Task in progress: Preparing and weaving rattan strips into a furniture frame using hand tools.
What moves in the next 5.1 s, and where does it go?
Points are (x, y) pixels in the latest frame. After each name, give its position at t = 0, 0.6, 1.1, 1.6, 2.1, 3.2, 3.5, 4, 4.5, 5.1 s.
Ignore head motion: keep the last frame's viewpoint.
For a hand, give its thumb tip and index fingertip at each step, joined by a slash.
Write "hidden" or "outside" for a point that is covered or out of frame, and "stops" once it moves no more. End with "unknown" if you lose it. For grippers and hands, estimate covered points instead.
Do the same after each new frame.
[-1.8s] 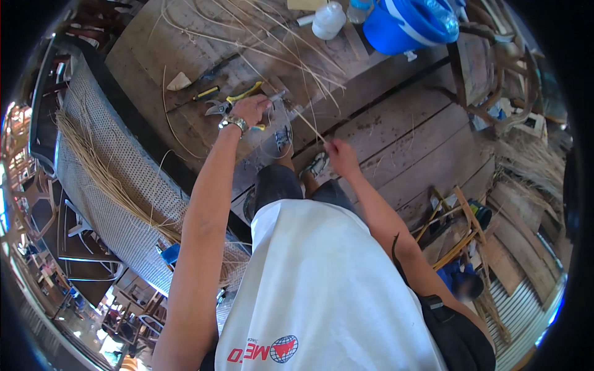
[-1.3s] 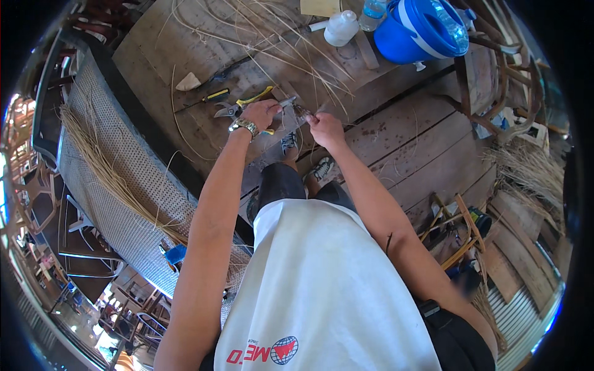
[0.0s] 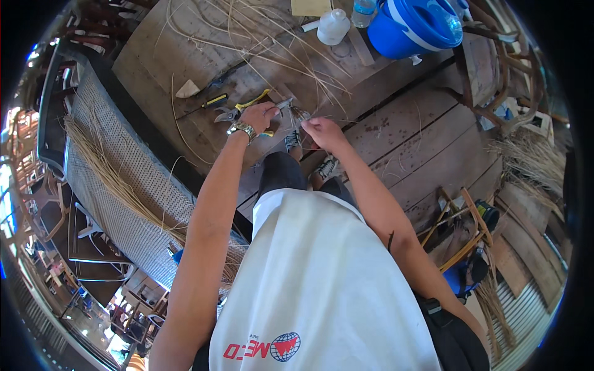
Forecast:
thin rattan strip: (299, 117) (300, 114) (324, 141) (307, 121) (307, 125) (316, 129) (321, 143) (395, 157) (414, 170) (384, 160)
small steel knife: (282, 105) (282, 105) (280, 106) (283, 105) (284, 106) (282, 106) (282, 106) (282, 109) (291, 122) hidden
left hand: (277, 110)/(274, 109) (277, 110)/(274, 109) (276, 111)/(274, 111) (278, 110)/(276, 110) (278, 111)/(276, 110) (277, 111)/(274, 111) (275, 111)/(273, 111) (291, 117)/(278, 123) (298, 140)/(286, 135) (364, 94)/(363, 94)
right hand: (304, 127)/(309, 126) (303, 120)/(311, 124) (355, 173)/(361, 160) (314, 130)/(320, 132) (313, 136)/(320, 124) (319, 138)/(326, 125) (341, 164)/(343, 164) (393, 179)/(388, 180) (403, 188)/(399, 186) (399, 199)/(395, 197)

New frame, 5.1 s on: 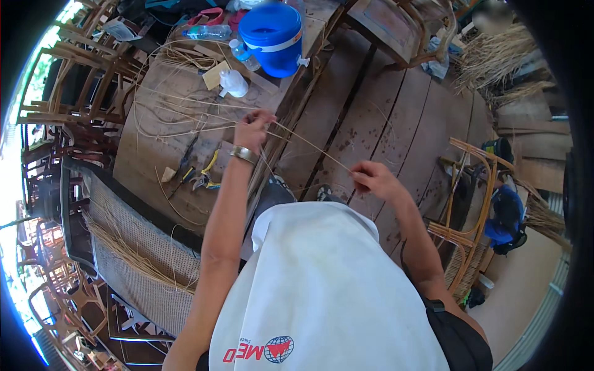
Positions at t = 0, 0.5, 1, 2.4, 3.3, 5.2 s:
thin rattan strip: (316, 148) (313, 149) (241, 206) (197, 201) (196, 195) hidden
yellow-handled pruning shears: (206, 177) (206, 177) (206, 177) (182, 183) (177, 171) (198, 183)
left hand: (268, 112)/(269, 112) (260, 128)/(276, 138) (226, 200)/(228, 197) (210, 215)/(215, 215) (213, 219)/(218, 218) (253, 181)/(256, 179)
right hand: (353, 173)/(350, 175) (348, 178)/(346, 180) (256, 200)/(256, 197) (181, 186)/(185, 188) (172, 172)/(177, 173) (365, 185)/(367, 187)

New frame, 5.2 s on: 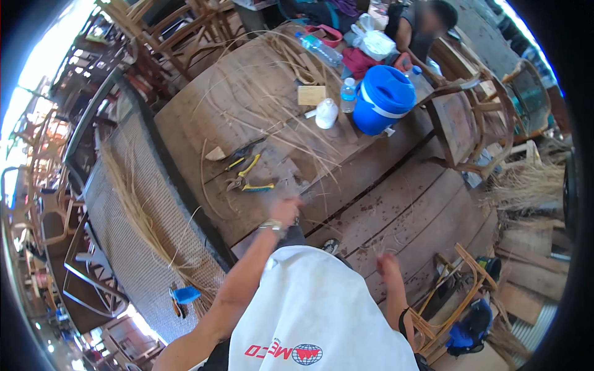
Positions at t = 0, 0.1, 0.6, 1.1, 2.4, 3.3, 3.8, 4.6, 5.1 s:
thin rattan strip: hidden (356, 223) (361, 249) (325, 240) (349, 225) (298, 201) (281, 214) (296, 266) (305, 248)
small steel knife: hidden hidden hidden hidden (274, 189) (234, 196) (209, 194) stops
left hand: (296, 207)/(297, 206) (334, 214)/(337, 218) (275, 240)/(272, 244) (294, 233)/(290, 233) (283, 202)/(281, 204) (241, 205)/(236, 204) (270, 216)/(269, 214) (298, 283)/(298, 284) (292, 284)/(294, 282)
right hand: (378, 255)/(379, 257) (368, 227)/(371, 228) (454, 243)/(455, 244) (351, 245)/(349, 239) (405, 244)/(404, 245) (306, 207)/(306, 209) (290, 210)/(292, 210) (228, 282)/(207, 269) (191, 295)/(181, 287)

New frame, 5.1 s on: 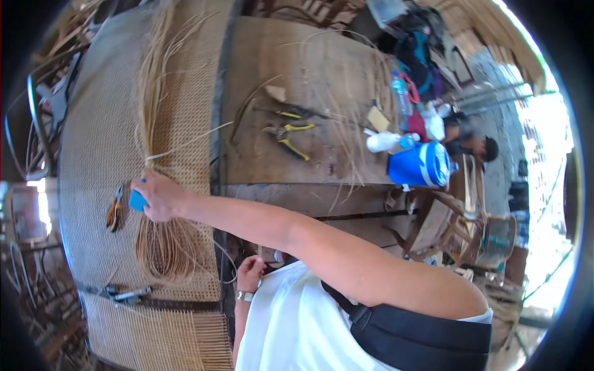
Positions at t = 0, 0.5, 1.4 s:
thin rattan strip: (303, 232) (334, 218) (323, 253)
blue sponge: (139, 198) (332, 237) (337, 231)
left hand: (260, 259)/(261, 258) (322, 239)/(322, 239) (315, 267)/(310, 266)
right hand: (151, 209)/(144, 191) (344, 232)/(329, 232) (341, 226)/(341, 225)

